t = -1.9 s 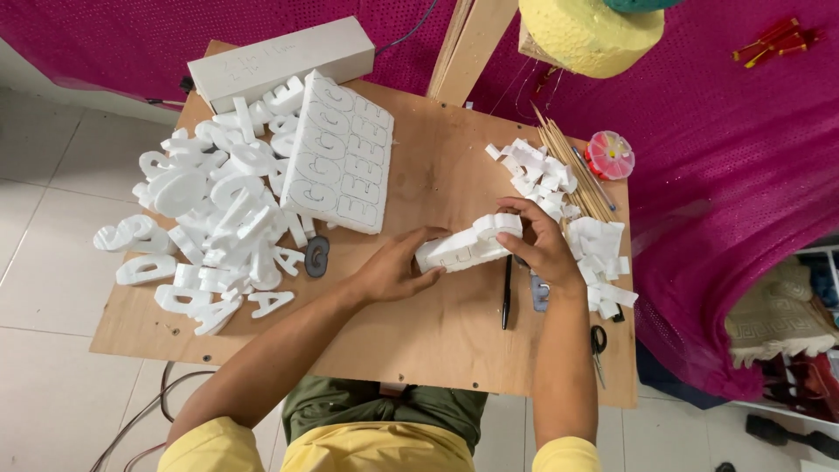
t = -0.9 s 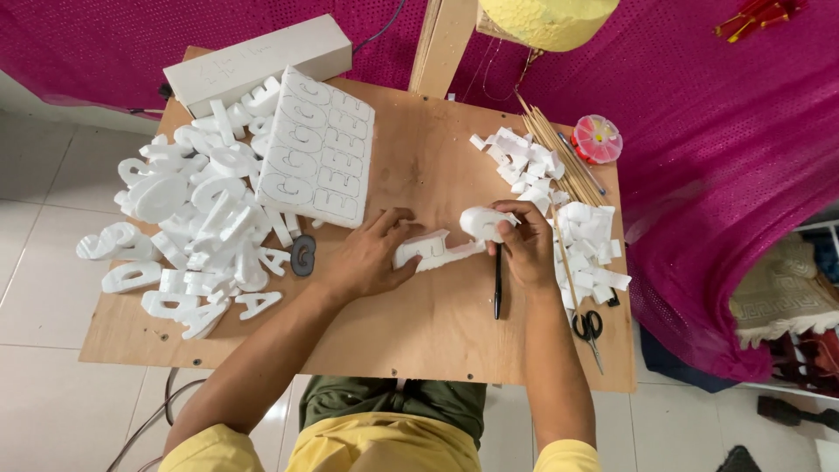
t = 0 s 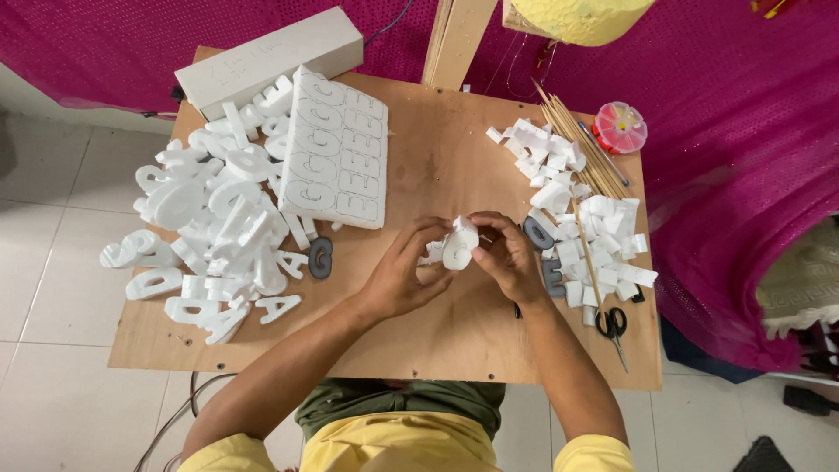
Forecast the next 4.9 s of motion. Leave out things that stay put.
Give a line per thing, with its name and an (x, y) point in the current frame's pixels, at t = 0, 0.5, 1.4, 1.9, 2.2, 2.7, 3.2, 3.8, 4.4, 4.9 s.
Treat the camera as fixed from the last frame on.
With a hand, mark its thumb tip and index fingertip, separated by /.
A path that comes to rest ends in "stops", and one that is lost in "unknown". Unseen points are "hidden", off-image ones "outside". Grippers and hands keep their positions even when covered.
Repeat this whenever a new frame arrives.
white foam letter G: (459, 245) (457, 234) (451, 241) (455, 241) (438, 227) (433, 230) (437, 233) (451, 241) (449, 240) (457, 235)
small flat foam scrap: hidden hidden hidden hidden hidden (521, 202) (496, 212) stops
left hand: (454, 268)/(449, 228) (449, 261)/(451, 240) (455, 262)/(444, 233) (458, 267)/(446, 236) (438, 251)/(428, 221) (414, 239)/(427, 213) (415, 245)/(428, 216) (450, 269)/(440, 227) (453, 264)/(443, 227) (450, 259)/(446, 223)
right hand: (474, 252)/(473, 224) (469, 249)/(480, 228) (464, 246)/(469, 238) (469, 245)/(474, 244) (495, 237)/(495, 233) (535, 202)/(540, 192) (479, 244)/(475, 236) (472, 252)/(479, 231) (460, 255)/(470, 226) (441, 263)/(470, 211)

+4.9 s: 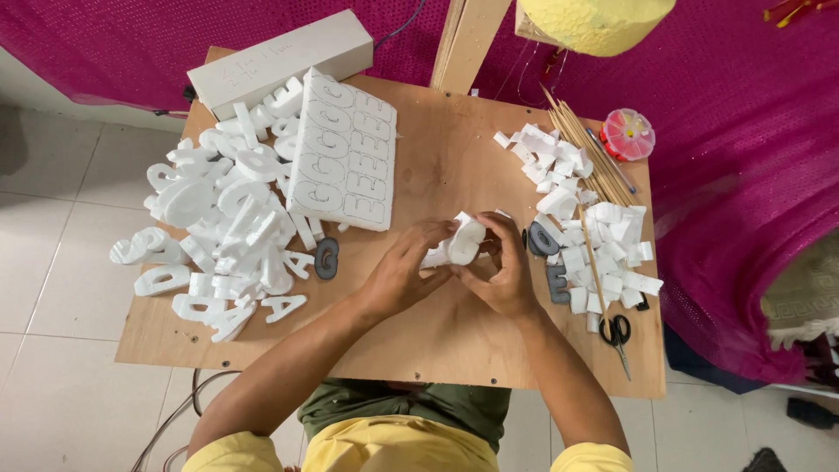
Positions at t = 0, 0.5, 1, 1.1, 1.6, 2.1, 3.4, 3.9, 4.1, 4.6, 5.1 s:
white foam letter G: (465, 239) (480, 181) (470, 172) (467, 171) (460, 168) stops
left hand: (457, 262)/(456, 226) (443, 279)/(453, 242) (447, 285)/(455, 256) stops
right hand: (448, 266)/(479, 214) (474, 205)/(498, 158) (464, 204)/(477, 149) (464, 199)/(475, 150) (451, 194)/(469, 151) stops

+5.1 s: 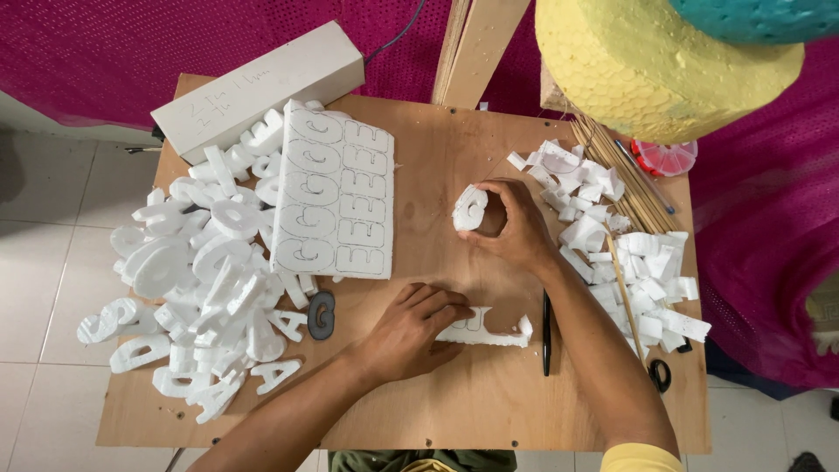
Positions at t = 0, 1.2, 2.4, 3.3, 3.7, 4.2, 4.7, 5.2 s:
white foam letter G: (469, 208) (468, 213) (467, 217) (465, 219) stops
right hand: (464, 238)/(479, 188) (463, 241)/(481, 191) (462, 248)/(479, 197) (461, 250)/(480, 198) (460, 252)/(479, 202) (461, 253)/(478, 202) stops

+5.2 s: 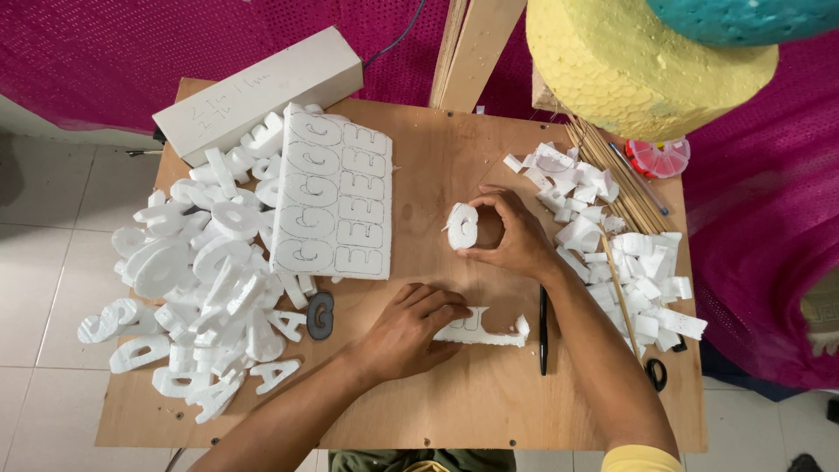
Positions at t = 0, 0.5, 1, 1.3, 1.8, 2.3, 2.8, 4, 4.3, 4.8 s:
white foam letter G: (463, 226) (461, 227) (462, 229) (461, 229) (462, 230) (462, 231) (463, 232) (463, 239) (467, 250) (480, 227)
right hand: (462, 258)/(474, 206) (463, 257)/(477, 206) (464, 260)/(475, 210) (464, 259)/(475, 211) (467, 261)/(474, 211) (469, 261)/(473, 210) (473, 260)/(475, 210) (480, 268)/(471, 220) (490, 270)/(468, 232) (478, 248)/(479, 214)

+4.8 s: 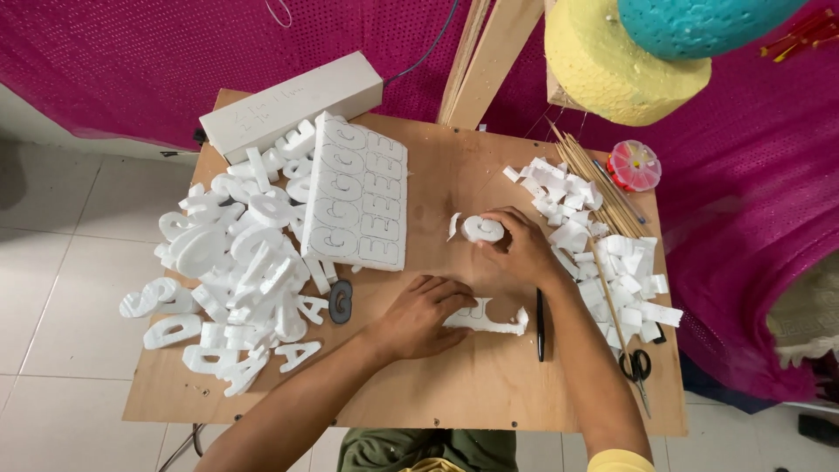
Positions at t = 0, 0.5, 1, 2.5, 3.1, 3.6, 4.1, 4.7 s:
white foam letter G: (482, 229) (480, 217) (477, 215) (478, 221) (481, 226) (489, 248) (543, 224) (539, 230)
white foam strip with traced E: (480, 320) (480, 320) (480, 320) (480, 320) (480, 320) (486, 313) (515, 311) (515, 311)
thin curved foam sliver: (454, 226) (454, 226) (454, 226) (454, 226) (454, 226) (454, 226) (465, 210) (458, 204)
left hand: (466, 332)/(472, 303) (467, 327)/(472, 300) (468, 325)/(472, 299) (466, 327)/(471, 301) (467, 327)/(473, 302) (477, 328)/(477, 297) (446, 222)/(453, 213) (447, 208)/(449, 199)
right hand: (480, 249)/(481, 218) (477, 232)/(481, 205) (475, 228)/(477, 203) (476, 234)/(476, 210) (480, 238)/(477, 216) (492, 268)/(490, 237) (539, 234)/(553, 213) (534, 243)/(548, 219)

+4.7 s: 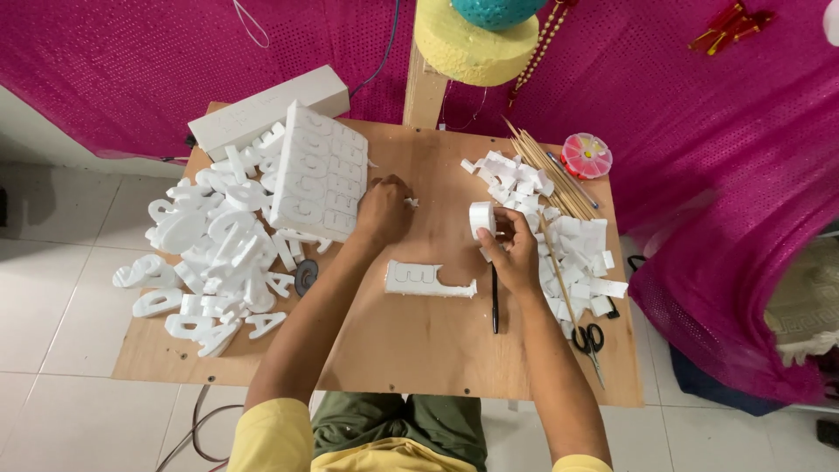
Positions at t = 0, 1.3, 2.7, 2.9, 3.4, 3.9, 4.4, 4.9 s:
white foam letter G: (482, 220) (495, 218) (454, 244) (453, 244) (452, 245) (461, 231) (454, 234) (460, 230)
left hand: (407, 208)/(409, 200) (466, 309)/(486, 306) (447, 255)/(436, 232) (444, 252)/(435, 231) (445, 253)/(436, 232) (423, 241)/(419, 223) (439, 281)/(439, 264) (438, 263)/(431, 248)
right hand: (477, 231)/(493, 211) (477, 228)/(509, 208) (445, 258)/(467, 237) (444, 258)/(467, 235) (447, 259)/(464, 238) (462, 246)/(471, 222) (458, 248)/(463, 229) (463, 241)/(476, 223)

